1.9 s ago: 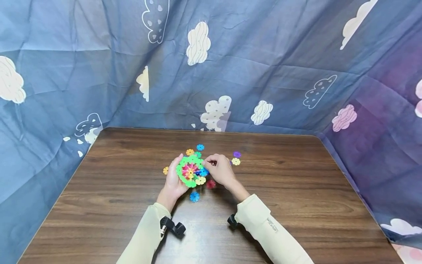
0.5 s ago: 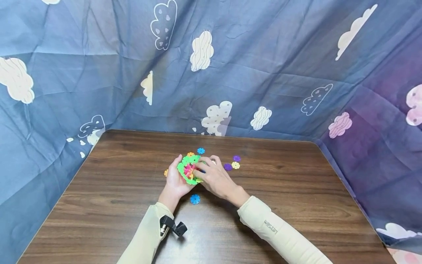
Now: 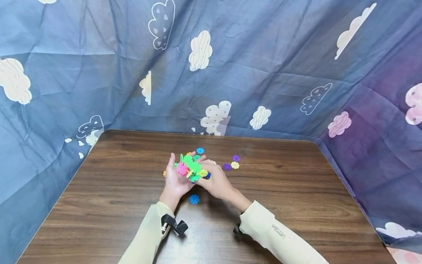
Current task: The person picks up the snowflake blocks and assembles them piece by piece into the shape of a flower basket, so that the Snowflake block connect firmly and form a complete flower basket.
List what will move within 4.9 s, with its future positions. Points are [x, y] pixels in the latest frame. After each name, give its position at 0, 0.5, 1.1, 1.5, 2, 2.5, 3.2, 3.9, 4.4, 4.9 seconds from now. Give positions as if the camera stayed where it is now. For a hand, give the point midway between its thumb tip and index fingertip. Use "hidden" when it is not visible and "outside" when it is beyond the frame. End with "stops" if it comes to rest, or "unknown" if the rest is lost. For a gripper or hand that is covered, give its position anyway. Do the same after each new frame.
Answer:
snowflake block flower basket: [191, 169] [191, 166] [196, 163] [198, 163] [196, 166] [191, 166] [187, 166] stops
dark blue snowflake block: [207, 175] [207, 175] [207, 175] [207, 175] [207, 175] [207, 175] [207, 172] [197, 175] [195, 173] [193, 168]
right hand: [199, 175] [198, 176] [209, 166] [212, 165] [213, 169] [219, 166] [214, 174] [206, 177] [205, 175] unknown

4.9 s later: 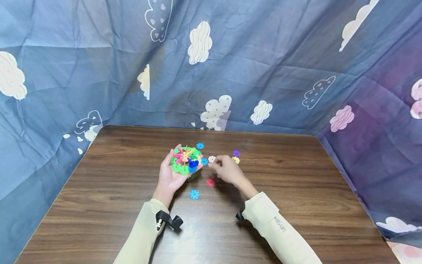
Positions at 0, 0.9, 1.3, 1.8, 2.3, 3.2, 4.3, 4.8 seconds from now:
snowflake block flower basket: [187, 160] [189, 164] [192, 166] [192, 168] [190, 168] [191, 170] [196, 174] [196, 175]
dark blue snowflake block: [193, 164] [193, 173] [197, 175] [198, 176] [195, 175] [193, 179] [194, 185] [194, 186]
red snowflake block: [211, 182] [208, 166] [206, 169] [204, 171] [202, 170] [202, 173] [204, 182] [204, 183]
pale yellow snowflake block: [236, 160] [236, 160] [236, 160] [236, 160] [236, 160] [227, 157] [207, 162] [206, 166]
left hand: [184, 147] [190, 150] [194, 152] [195, 153] [194, 154] [194, 157] [201, 161] [204, 162]

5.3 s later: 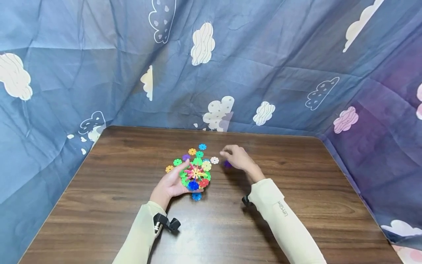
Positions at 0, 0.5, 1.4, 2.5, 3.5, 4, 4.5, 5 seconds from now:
snowflake block flower basket: [195, 175] [199, 174] [199, 170] [199, 157] [195, 162] [195, 161] [192, 162] [192, 166]
dark blue snowflake block: [193, 186] [196, 183] [197, 180] [191, 160] [183, 164] [184, 160] [182, 156] [181, 157]
red snowflake block: [204, 183] [206, 181] [207, 178] [199, 166] [188, 172] [187, 169] [182, 166] [179, 168]
pale yellow snowflake block: [206, 166] [209, 163] [208, 160] [213, 157] [205, 169] [205, 168] [201, 167] [196, 172]
purple snowflake block: [228, 164] [226, 162] [211, 171] [205, 165] [197, 173] [197, 171] [191, 169] [186, 173]
left hand: [201, 163] [203, 162] [202, 160] [198, 155] [194, 155] stops
right hand: [228, 157] [231, 164] [217, 170] [213, 166] [212, 171] [212, 170] [216, 166] [240, 154]

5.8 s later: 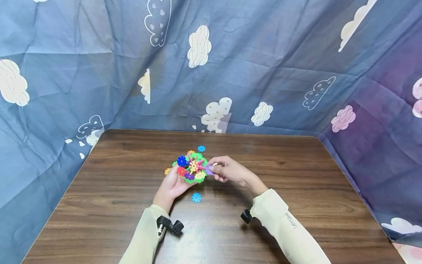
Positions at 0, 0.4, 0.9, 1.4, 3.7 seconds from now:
pale yellow snowflake block: [200, 176] [201, 177] [201, 176] [202, 178] [191, 185]
purple snowflake block: [209, 170] [208, 171] [207, 170] [206, 174] [200, 182]
light blue snowflake block: [196, 197] [196, 197] [196, 197] [196, 197] [205, 177]

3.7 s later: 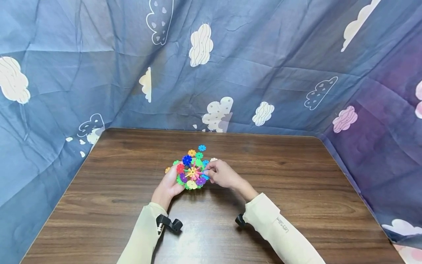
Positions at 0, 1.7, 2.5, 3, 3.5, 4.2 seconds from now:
snowflake block flower basket: [191, 173] [189, 171] [173, 161] [171, 161] [178, 165] [186, 167]
dark blue snowflake block: [187, 160] [187, 156] [171, 146] [169, 147] [177, 151] [187, 153]
red snowflake block: [180, 169] [179, 163] [161, 150] [160, 150] [168, 154] [178, 154]
pale yellow snowflake block: [191, 184] [187, 181] [165, 167] [163, 168] [169, 171] [176, 173]
purple snowflake block: [183, 178] [180, 172] [160, 158] [158, 159] [165, 161] [175, 162]
purple snowflake block: [200, 181] [197, 180] [175, 167] [173, 167] [178, 172] [186, 176]
light blue snowflake block: [206, 176] [203, 176] [185, 163] [182, 164] [187, 170] [194, 175]
green snowflake block: hidden hidden [189, 176] [190, 181] [199, 162] [200, 167]
left hand: [197, 160] [195, 154] [171, 146] [170, 147] [178, 152] [189, 155]
right hand: [212, 174] [208, 172] [206, 170] [196, 182] [207, 162] [206, 164]

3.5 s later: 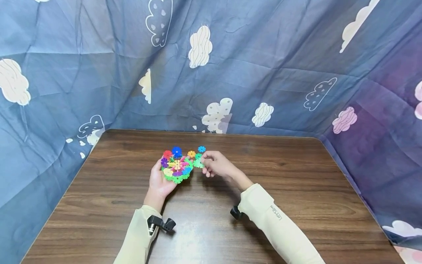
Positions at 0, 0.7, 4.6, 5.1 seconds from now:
snowflake block flower basket: [177, 166] [185, 168] hidden [196, 168]
dark blue snowflake block: [177, 152] [186, 154] hidden [199, 154]
red snowflake block: [167, 155] [177, 155] hidden [189, 154]
pale yellow snowflake block: [168, 172] [175, 174] hidden [185, 171]
purple snowflake block: [164, 162] [174, 163] hidden [185, 161]
purple snowflake block: [177, 173] [185, 177] hidden [194, 176]
light blue snowflake block: [187, 171] [194, 176] hidden [203, 176]
green snowflake block: [198, 164] [200, 168] hidden [208, 170]
left hand: [178, 153] [188, 156] unknown

